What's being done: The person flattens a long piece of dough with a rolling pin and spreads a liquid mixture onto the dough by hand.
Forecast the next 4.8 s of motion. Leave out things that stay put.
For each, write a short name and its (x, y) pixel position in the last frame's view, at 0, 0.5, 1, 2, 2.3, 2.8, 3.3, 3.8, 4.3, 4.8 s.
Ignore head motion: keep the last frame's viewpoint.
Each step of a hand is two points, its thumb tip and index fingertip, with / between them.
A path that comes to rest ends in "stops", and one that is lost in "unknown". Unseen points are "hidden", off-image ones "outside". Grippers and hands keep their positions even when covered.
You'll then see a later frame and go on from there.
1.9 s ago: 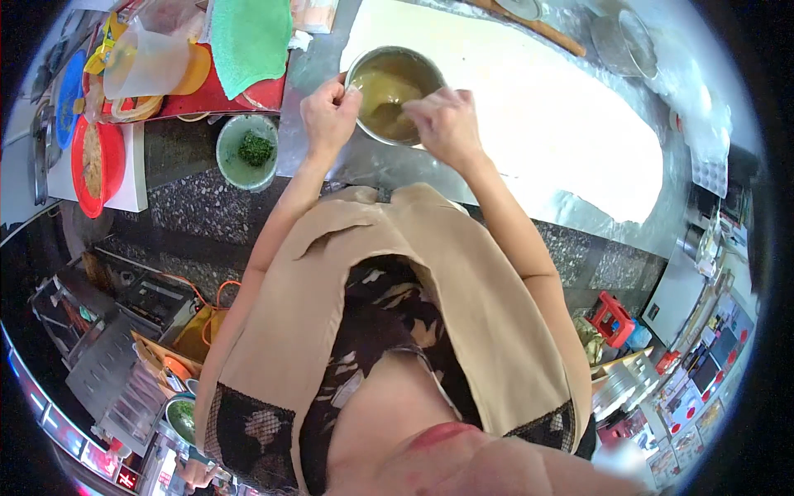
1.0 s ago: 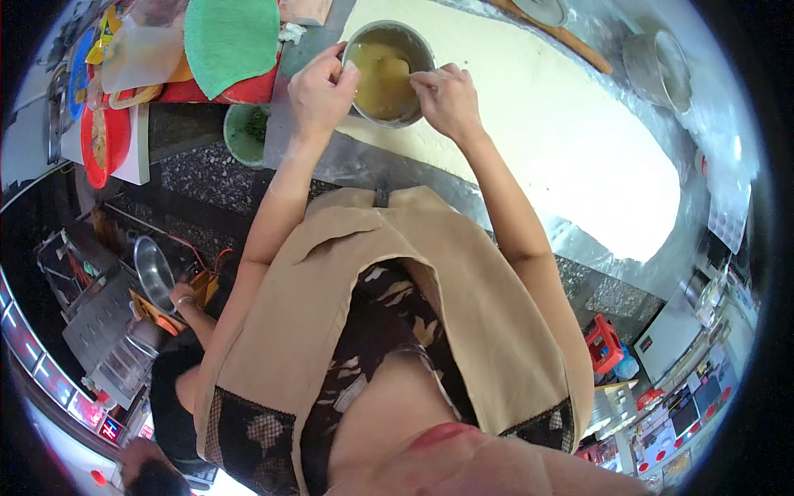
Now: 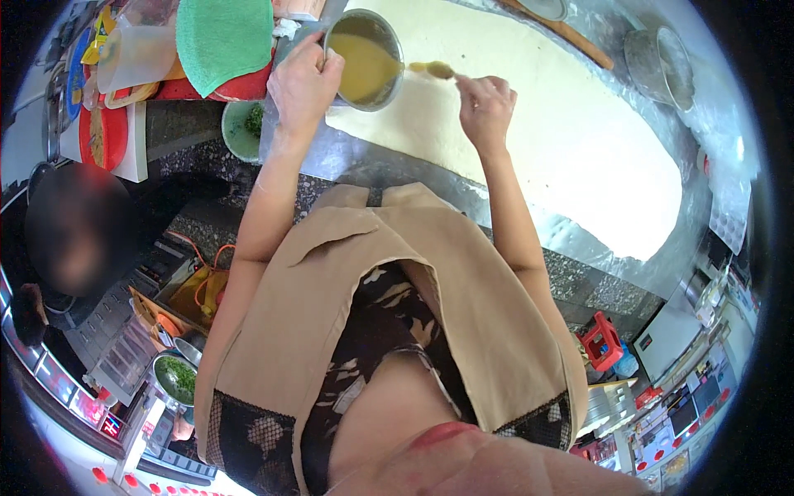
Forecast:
round metal pot: (363, 61) (378, 60) (365, 60) (346, 66) (346, 64) (350, 68) (353, 68) (338, 74) (337, 87) (341, 87)
metal spoon: (453, 74) (416, 74) (441, 62) (447, 78) (454, 76) (406, 57) (393, 79) (460, 91) (465, 108) (340, 116)
left hand: (333, 56)/(315, 73) (347, 56)/(329, 70) (331, 56)/(315, 71) (310, 67)/(296, 82) (311, 66)/(297, 81) (313, 67)/(299, 82) (317, 67)/(301, 83) (296, 77)/(285, 93) (295, 83)/(283, 97) (303, 81)/(301, 73)
right hand: (468, 88)/(457, 81) (432, 73)/(429, 73) (455, 80)/(452, 71) (461, 98)/(455, 86) (469, 97)/(462, 86) (434, 72)/(431, 63) (413, 80)/(411, 77) (473, 104)/(473, 96) (464, 127)/(465, 118) (361, 126)/(363, 110)

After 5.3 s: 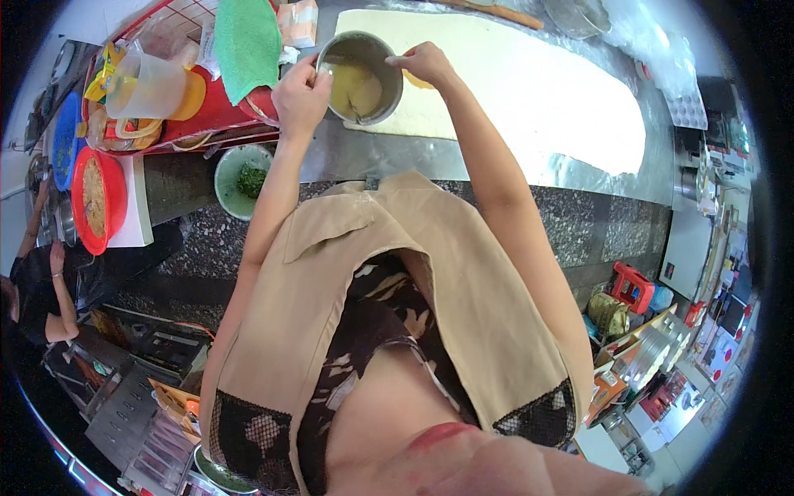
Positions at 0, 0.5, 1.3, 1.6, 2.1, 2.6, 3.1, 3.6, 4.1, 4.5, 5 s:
round metal pot: (359, 78) (371, 50) (320, 78) (303, 148) (307, 161) stops
metal spoon: (354, 109) (369, 78) (338, 103) (313, 174) stops
left hand: (323, 72)/(315, 77) (340, 46)/(328, 60) (278, 91)/(273, 105) (264, 164)/(266, 175) (272, 179)/(276, 178) (259, 175)/(261, 171) (264, 163)/(257, 157) (264, 164)/(256, 159) unknown
right hand: (384, 63)/(405, 68) (398, 63)/(409, 76) (454, 84)/(465, 80) (438, 100)/(456, 87) (354, 102)/(369, 74) (474, 97)/(504, 92) (343, 89)/(360, 57) (461, 70)/(488, 58) (335, 72)/(352, 42) (396, 54)/(415, 26) (477, 104)/(507, 99)

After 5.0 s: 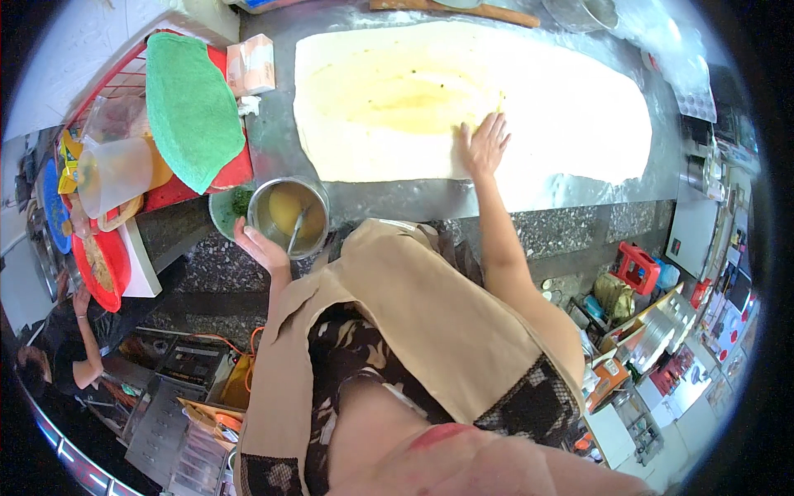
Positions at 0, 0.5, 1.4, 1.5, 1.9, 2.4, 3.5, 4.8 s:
round metal pot: (289, 217) (291, 216) (293, 212) (293, 212) (297, 205) (294, 212) (302, 202) (299, 215)
left hand: (246, 228)/(241, 219) (250, 228)/(243, 218) (254, 223)/(246, 213) (256, 223)/(247, 216) (264, 211)/(257, 205) (279, 203)/(250, 204) (270, 213)/(255, 208) (256, 226)/(251, 217)
right hand: (462, 125)/(496, 113) (397, 102)/(422, 73) (457, 148)/(490, 129) (465, 126)/(498, 112) (387, 133)/(391, 97) (366, 155)/(373, 122) (351, 129)/(350, 89) (296, 71)/(328, 37)

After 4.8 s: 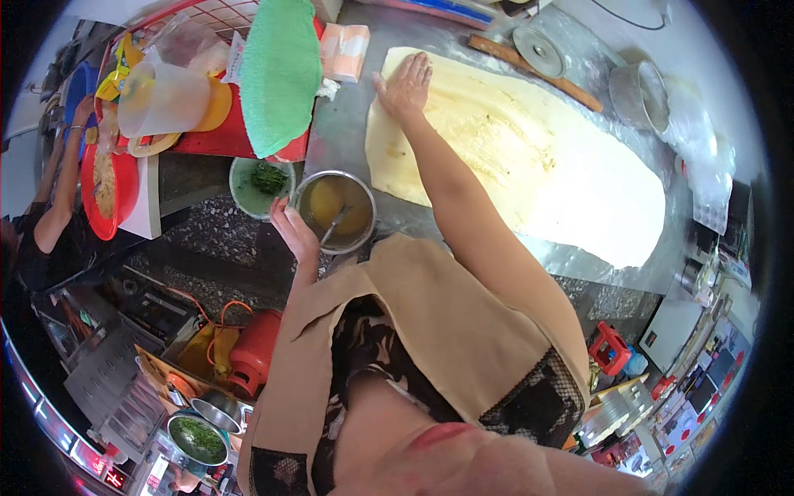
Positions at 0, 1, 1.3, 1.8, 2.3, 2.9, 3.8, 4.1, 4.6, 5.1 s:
round metal pot: (334, 212) (337, 205) (323, 210) (320, 206) (317, 209) (328, 213) (332, 208) (334, 209) (331, 206) (322, 205)
left hand: (289, 209)/(284, 198) (297, 202)/(289, 197) (287, 217)/(269, 211) (280, 203)/(274, 194) (277, 206)/(271, 196) (281, 210)/(277, 200) (286, 204)/(284, 194) (288, 205)/(285, 194) (288, 202)/(284, 191) (281, 202)/(277, 193)
right hand: (374, 74)/(415, 53) (510, 109)/(535, 100) (476, 158)/(508, 148) (503, 209)/(529, 191) (473, 113)/(503, 99) (353, 79)/(383, 54) (445, 138)/(483, 124) (358, 129)/(388, 97) (354, 152)/(384, 120) (487, 198)/(520, 187)

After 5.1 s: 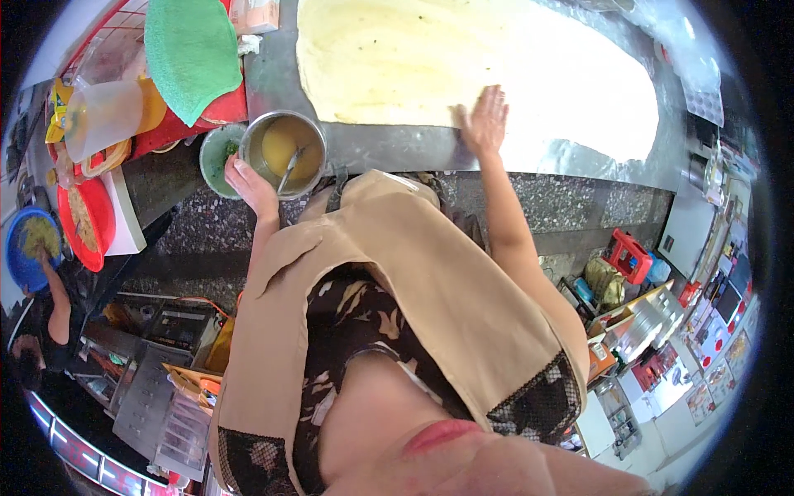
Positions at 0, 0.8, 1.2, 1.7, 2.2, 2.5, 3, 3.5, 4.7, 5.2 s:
round metal pot: (283, 154) (283, 152) (287, 154) (282, 156) (288, 154) (287, 156) (280, 165) (277, 169) (284, 164) (268, 169)
right hand: (458, 104)/(492, 86) (419, 121)/(447, 91) (344, 113)/(372, 78) (427, 83)/(468, 70) (341, 100)/(369, 65) (295, 93)/(307, 51) (420, 13)/outside (461, 10)/outside outside outside

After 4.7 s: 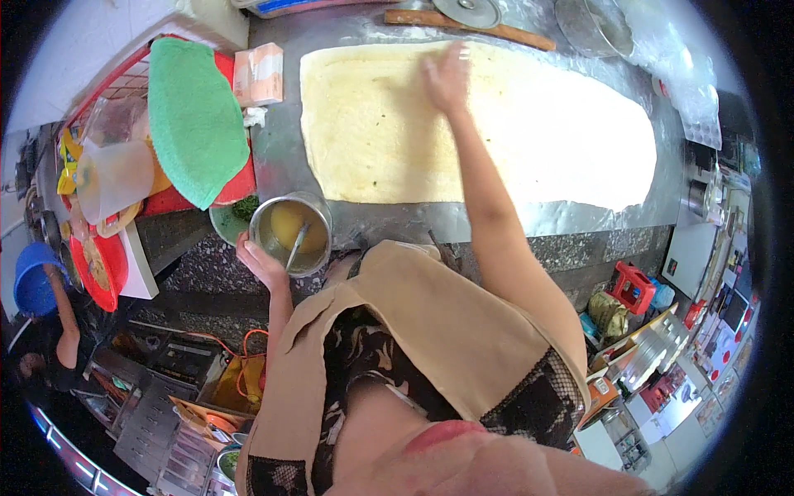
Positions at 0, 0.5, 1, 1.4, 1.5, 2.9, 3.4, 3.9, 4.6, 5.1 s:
left hand: (248, 243)/(245, 233) (245, 243)/(235, 235) (240, 236)/(238, 226) (243, 239)/(242, 227) (247, 236)/(247, 221) (244, 236)/(239, 226) (247, 249)/(243, 238) (258, 244)/(260, 235) (261, 262)/(263, 263) (262, 258)/(262, 253)
right hand: (422, 61)/(454, 42) (453, 61)/(485, 52) (397, 99)/(437, 82) (385, 136)/(409, 110) (443, 137)/(478, 128) (458, 96)/(490, 76) (374, 76)/(414, 48) (290, 119)/(310, 83) (311, 197)/(324, 155) (432, 187)/(469, 167)

